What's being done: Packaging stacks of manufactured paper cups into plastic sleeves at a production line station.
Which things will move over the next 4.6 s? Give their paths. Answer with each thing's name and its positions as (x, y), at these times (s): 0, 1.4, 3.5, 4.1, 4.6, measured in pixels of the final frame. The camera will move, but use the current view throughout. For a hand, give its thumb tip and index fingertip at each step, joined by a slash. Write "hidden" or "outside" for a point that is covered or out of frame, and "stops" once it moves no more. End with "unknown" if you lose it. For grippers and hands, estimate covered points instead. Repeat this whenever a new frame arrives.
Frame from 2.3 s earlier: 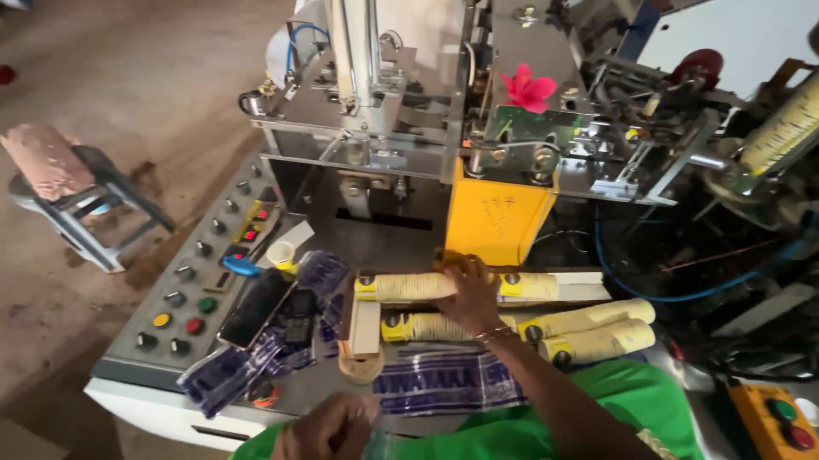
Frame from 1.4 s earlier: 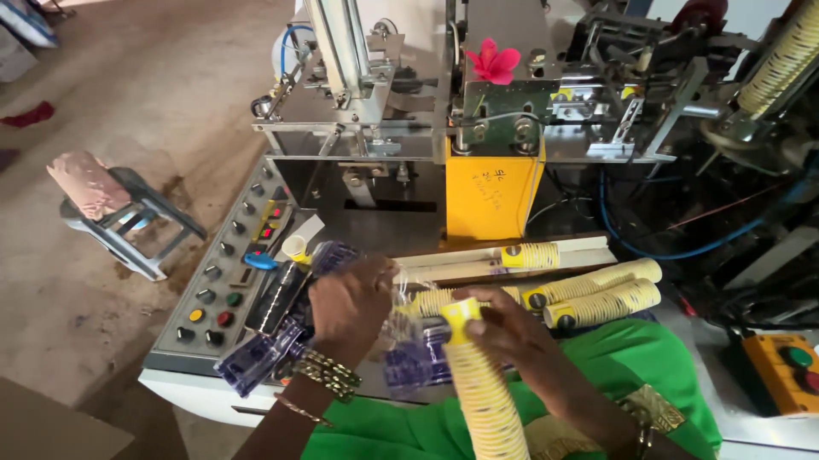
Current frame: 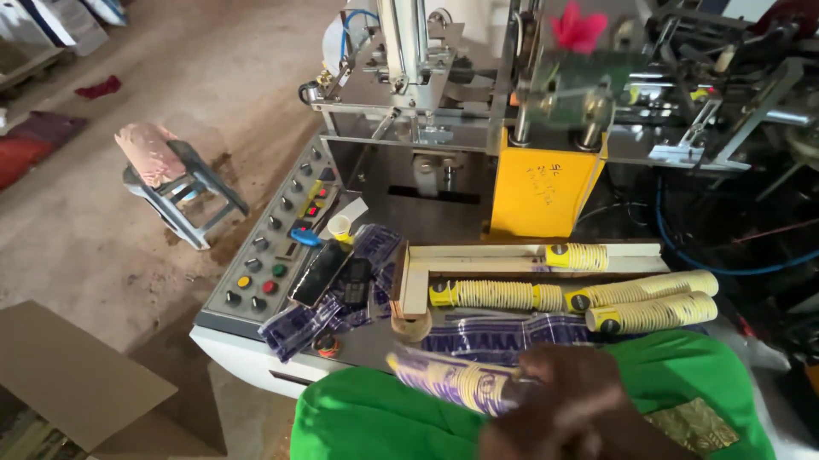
long stack of yellow paper cups: (461, 382) (469, 297) hidden hidden hidden
clear plastic sleeve with purple print: (461, 382) (441, 325) hidden hidden hidden
short stack of yellow paper cups: (576, 257) (576, 257) (541, 252) (433, 255) (433, 255)
long stack of yellow paper cups: (496, 295) (496, 295) (496, 295) (535, 267) (506, 255)
right hand: (530, 408)/(539, 392) (462, 338)/(455, 321) (584, 261)/(586, 242) (586, 258)/(587, 248) (561, 272)/(558, 251)

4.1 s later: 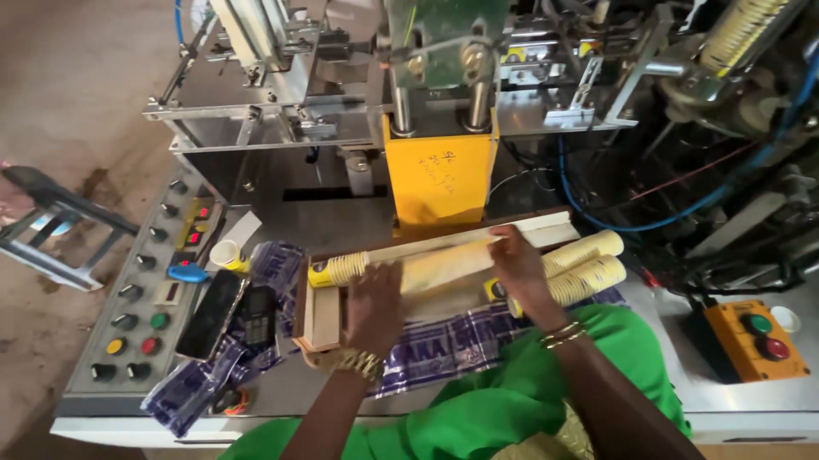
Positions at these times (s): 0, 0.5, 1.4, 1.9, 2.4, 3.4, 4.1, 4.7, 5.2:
long stack of yellow paper cups: (442, 267) (412, 258) stops
small bunch of yellow paper cups: hidden hidden hidden (477, 240) (483, 255) (492, 278) stops
clear plastic sleeve with purple print: (454, 342) (454, 342) (454, 342) (454, 342) (444, 344) (429, 347) (387, 368) (388, 394) (389, 425)
clear plastic sleeve with purple print: hidden hidden hidden hidden hidden hidden hidden (457, 298) (429, 385)
left hand: (391, 300)/(394, 265) (370, 329)/(343, 288) (442, 436)/(437, 443) (422, 430)/(419, 431) (374, 377)/(371, 375) (396, 371)/(372, 356) (278, 398)/(295, 410) unknown
right hand: (490, 247)/(490, 236) (468, 267)/(462, 244) (458, 251)/(461, 242) (485, 239)/(485, 232) (476, 250)/(483, 241) (403, 349)/(406, 341) (437, 277)/(446, 277) (485, 240)/(495, 245) (407, 383)/(356, 377)

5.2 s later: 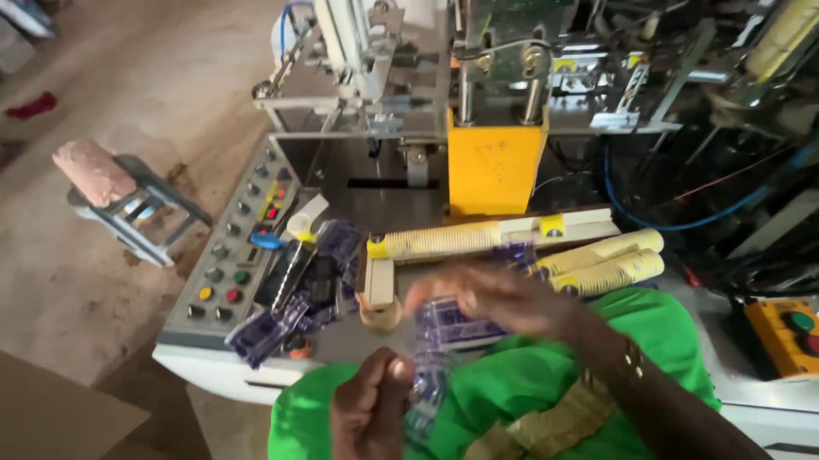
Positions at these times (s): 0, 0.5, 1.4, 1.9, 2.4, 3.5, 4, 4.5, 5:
short stack of yellow paper cups: (394, 245) (394, 245) (394, 245) (394, 245) (394, 245) (394, 245) (384, 251) (410, 285) (486, 324)
long stack of yellow paper cups: (458, 238) (458, 238) (458, 238) (458, 238) (458, 238) (458, 238) (441, 243) (475, 341) (512, 397)
clear plastic sleeve with purple print: (429, 383) (460, 366) (430, 370) (447, 421) (431, 384) (427, 379) (416, 377) (392, 326) (413, 308)
left hand: (399, 376)/(406, 385) (438, 366)/(429, 379) (443, 365)/(443, 359) (428, 379)/(438, 364) (409, 370)/(405, 353) (415, 371)/(416, 358) (368, 389)/(374, 378) (362, 281)/(365, 269) (379, 264)/(375, 256)
right hand: (463, 298)/(419, 302) (459, 304)/(461, 295) (443, 321)/(450, 319) (435, 395)/(423, 355) (426, 379)/(423, 342) (424, 350)/(426, 344) (439, 264)/(447, 224) (482, 355)/(486, 312) (484, 302)/(469, 289)

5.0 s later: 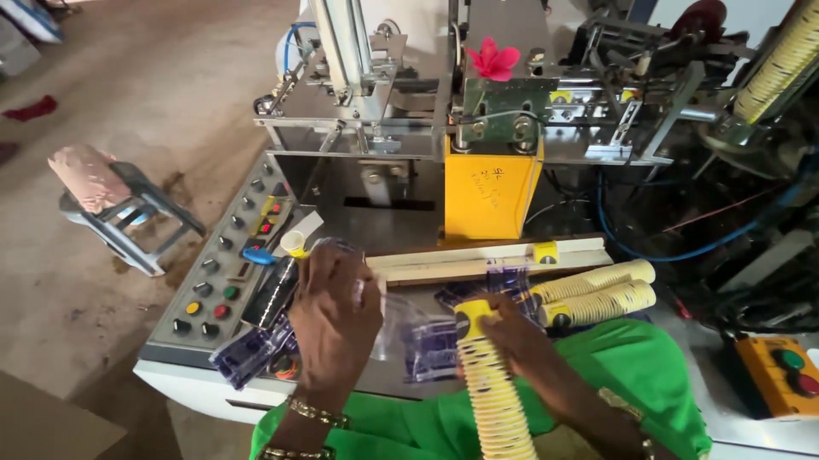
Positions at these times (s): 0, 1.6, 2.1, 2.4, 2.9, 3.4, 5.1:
short stack of yellow paper cups: (479, 345) hidden (357, 385) (365, 416) (396, 404) (440, 386) hidden
long stack of yellow paper cups: (502, 422) hidden (429, 410) (414, 421) (463, 424) (556, 429) hidden
clear plastic sleeve with purple print: (407, 326) hidden (408, 402) (409, 420) (469, 400) (532, 406) (395, 376)

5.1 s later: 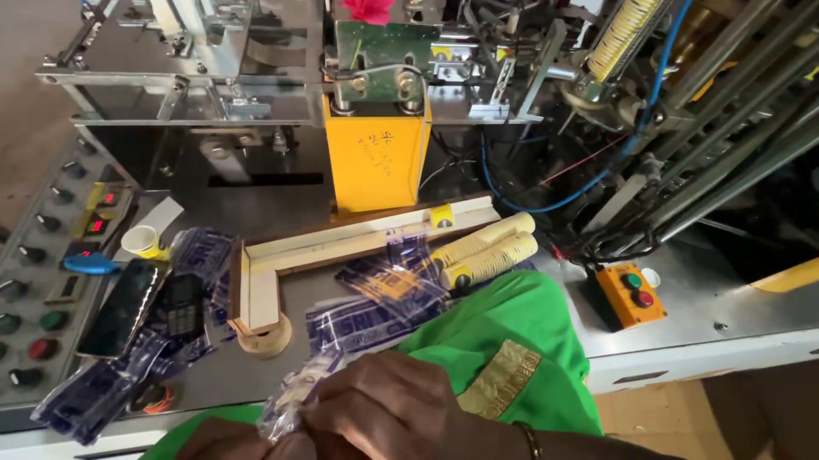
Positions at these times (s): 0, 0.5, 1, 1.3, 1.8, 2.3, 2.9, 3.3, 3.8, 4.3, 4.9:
small bunch of yellow paper cups: (442, 217) (442, 217) (448, 213) (529, 193) (547, 210) (566, 229) (438, 217) (392, 219) hidden hidden hidden
long stack of yellow paper cups: (484, 239) (484, 239) (484, 239) (484, 239) (484, 239) (499, 228) (322, 243) stops
medium stack of yellow paper cups: (490, 262) (490, 262) (490, 262) (490, 262) (490, 262) (490, 262) (490, 262) (490, 262) (490, 262) (468, 225) (432, 214)
right hand: (308, 413)/(320, 405) (359, 366)/(363, 361) (447, 211)/(457, 193) (528, 195)/(536, 175) (543, 205)/(545, 198) (551, 207)/(547, 205) (439, 208)/(436, 197) (393, 216)/(397, 212) (471, 225)/(471, 201) (492, 241)/(494, 207) (445, 232)/(441, 202)

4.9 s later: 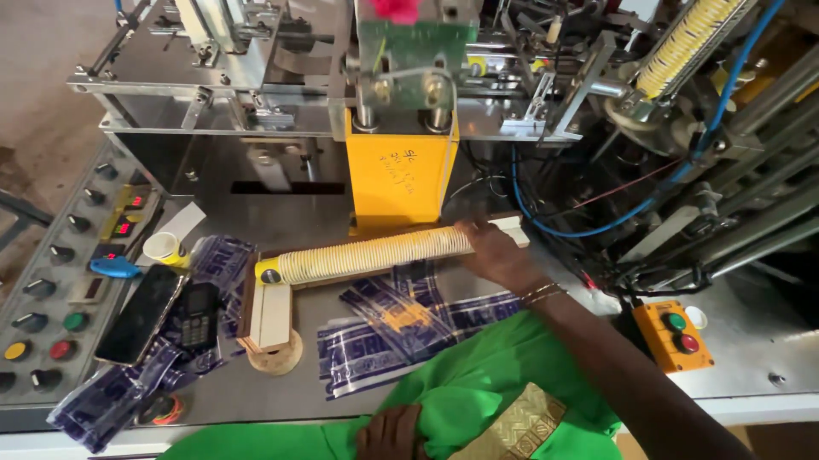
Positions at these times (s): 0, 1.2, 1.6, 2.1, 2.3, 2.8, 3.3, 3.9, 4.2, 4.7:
clear plastic sleeve with purple print: (402, 313) (392, 326) (399, 361) (406, 367) (423, 350) (409, 343) (237, 357) outside outside outside
clear plastic sleeve with purple print: hidden hidden hidden hidden hidden hidden (458, 275) (452, 330) stops
left hand: (426, 441)/(414, 406) (425, 443)/(414, 400) (382, 396)/(389, 353) (311, 348)/(305, 343) (341, 341)/(346, 330) (311, 331)/(316, 330) (182, 353)/(194, 344) (334, 424)/(316, 424) (302, 433)/(282, 450) (312, 431)/(302, 459)
right hand: (465, 258)/(461, 225) (416, 324)/(424, 304) (411, 398)/(398, 386) (484, 288)/(484, 283) (490, 289)/(491, 287) (487, 274)/(490, 276) (543, 275)/(546, 272) (381, 410)/(377, 390) (388, 386)/(392, 391) (354, 457)/(346, 439)

